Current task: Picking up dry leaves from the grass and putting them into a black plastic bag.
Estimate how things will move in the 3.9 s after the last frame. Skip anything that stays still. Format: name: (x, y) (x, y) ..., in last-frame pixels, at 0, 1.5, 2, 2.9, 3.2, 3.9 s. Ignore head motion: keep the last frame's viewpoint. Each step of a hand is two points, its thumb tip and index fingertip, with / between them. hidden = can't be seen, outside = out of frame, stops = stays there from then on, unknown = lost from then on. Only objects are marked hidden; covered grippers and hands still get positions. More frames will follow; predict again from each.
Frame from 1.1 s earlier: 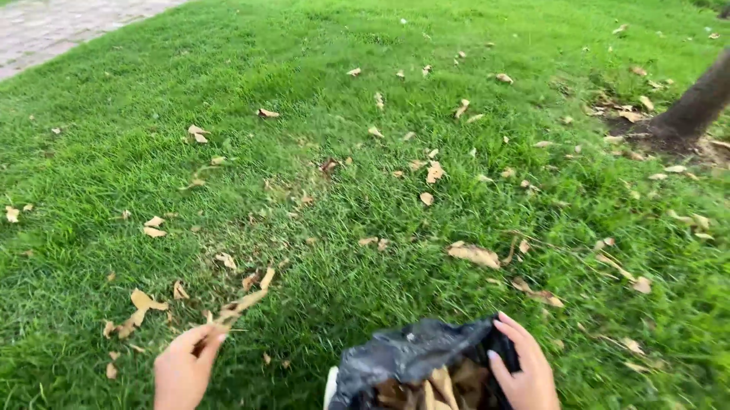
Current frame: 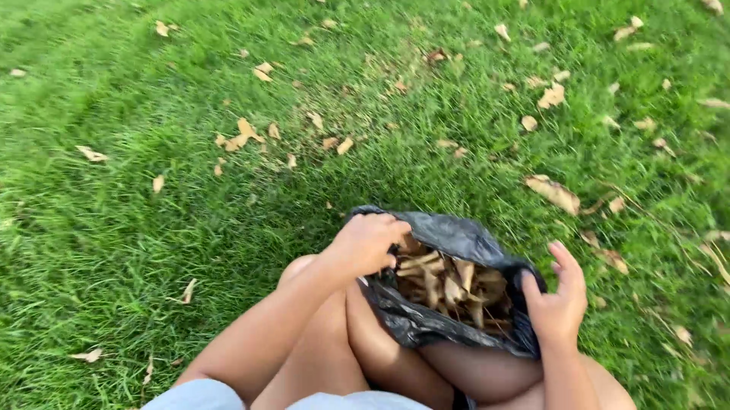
black plastic bag of leaves: (447, 282) (433, 283) (443, 281) (430, 293) (431, 301) (440, 305)
left hand: (392, 262)/(404, 228) (361, 211)/(363, 186) (385, 220)/(386, 220) (376, 222)/(375, 216) (367, 221)/(364, 218) (329, 144)/(319, 122)
right hand: (526, 272)/(552, 246) (529, 246)/(504, 247) (525, 242)/(507, 243) (487, 262)/(495, 254) (503, 258)/(508, 255) (519, 260)/(521, 254)

